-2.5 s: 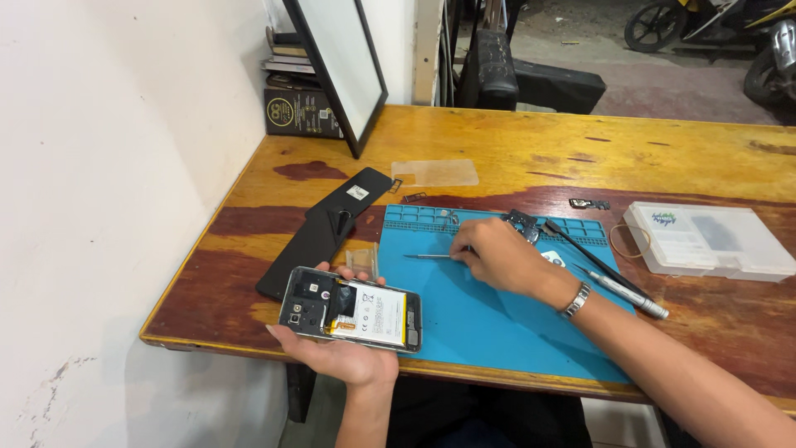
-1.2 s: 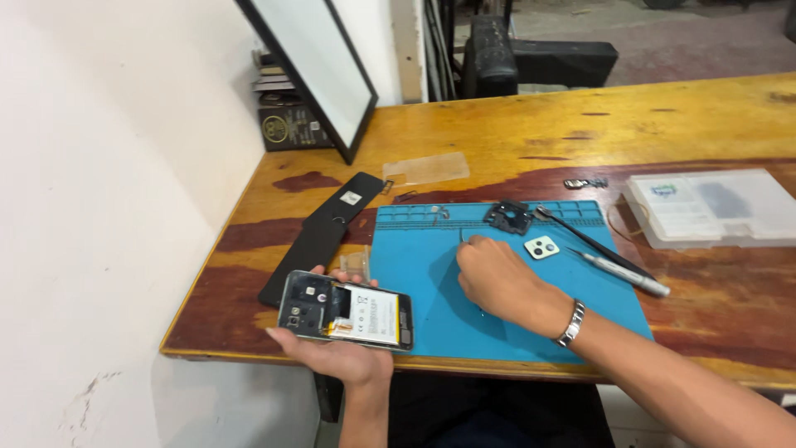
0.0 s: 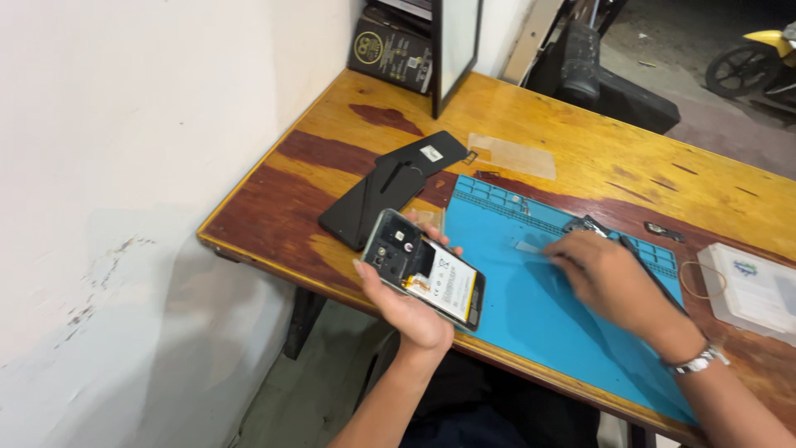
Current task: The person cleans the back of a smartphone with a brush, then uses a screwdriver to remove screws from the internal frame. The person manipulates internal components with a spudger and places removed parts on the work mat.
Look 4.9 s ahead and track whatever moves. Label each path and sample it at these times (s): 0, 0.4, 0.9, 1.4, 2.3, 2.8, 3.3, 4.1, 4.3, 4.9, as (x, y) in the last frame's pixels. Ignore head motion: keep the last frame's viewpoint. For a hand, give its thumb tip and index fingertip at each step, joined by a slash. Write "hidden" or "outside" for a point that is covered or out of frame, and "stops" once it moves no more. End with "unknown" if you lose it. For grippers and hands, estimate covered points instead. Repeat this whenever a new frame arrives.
slim silver metal tweezers: (542, 251) (504, 226) (488, 202) (484, 195) (480, 201) (500, 227) (460, 216) (464, 209) (450, 207) (471, 208)
left hand: (353, 262)/(414, 219) (342, 263)/(403, 221) (337, 264)/(402, 221) (334, 264)/(400, 221) stops
right hand: (555, 266)/(547, 252) (519, 235)/(509, 226) (495, 206)/(493, 204) (483, 202)/(487, 203) (483, 211)/(488, 211) (505, 234)/(504, 232) (468, 221)/(461, 216) (475, 217)/(469, 213) (462, 213)/(454, 209) (480, 215)/(474, 211)

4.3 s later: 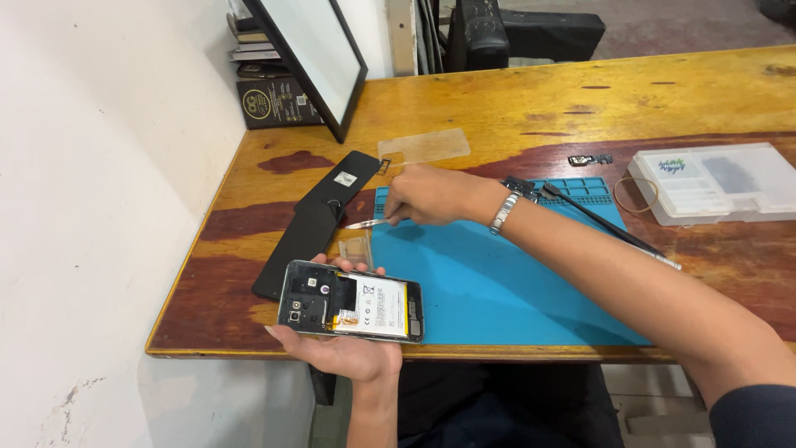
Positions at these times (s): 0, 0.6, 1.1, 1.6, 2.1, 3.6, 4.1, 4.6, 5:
opened smartphone with exposed battery: (351, 302) (350, 302) (347, 302) (348, 300) (346, 299) (401, 270) (406, 269) (401, 283) (399, 288)
slim silver metal tweezers: (381, 221) (398, 215) (371, 223) (375, 221) (437, 218) (483, 236) stops
left hand: (267, 332)/(323, 261) (265, 331)/(323, 259) (263, 331)/(318, 258) (261, 329)/(319, 257) (261, 329)/(317, 257) (390, 257)/(364, 242) (404, 258)/(370, 247) (405, 268)/(375, 246) (409, 282)/(383, 257)
right hand: (398, 221)/(390, 219) (412, 216)/(406, 214) (389, 221)/(379, 221) (391, 220)/(383, 218) (451, 222)/(455, 220) (457, 290)/(441, 278) (477, 290)/(458, 277) (474, 302)/(454, 280) (462, 298)/(450, 270)

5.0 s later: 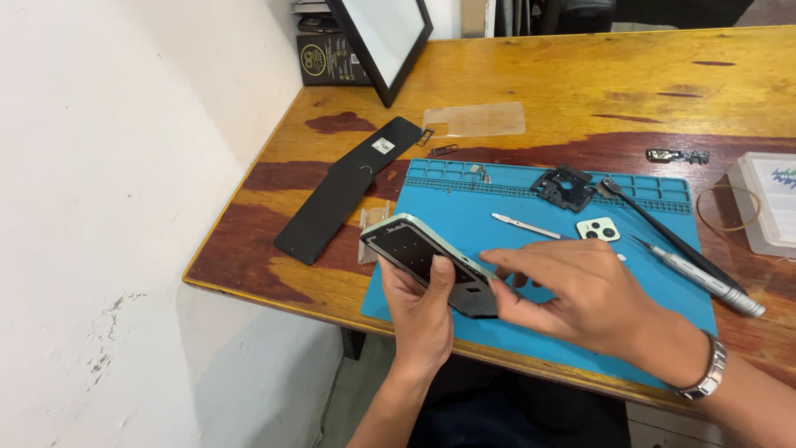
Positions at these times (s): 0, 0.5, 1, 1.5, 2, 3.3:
opened smartphone with exposed battery: (432, 265) (443, 275) (457, 277) (435, 289) (401, 306) (388, 292)
left hand: (443, 260)/(423, 230) (469, 282)/(437, 235) (482, 286)/(453, 235) (465, 345)/(443, 257) (429, 357)/(419, 264) (360, 300)/(372, 225)
right hand: (496, 288)/(488, 256) (493, 284)/(487, 252) (495, 271)/(484, 233) (461, 288)/(439, 250) (418, 298)/(405, 263) (457, 271)/(453, 286)

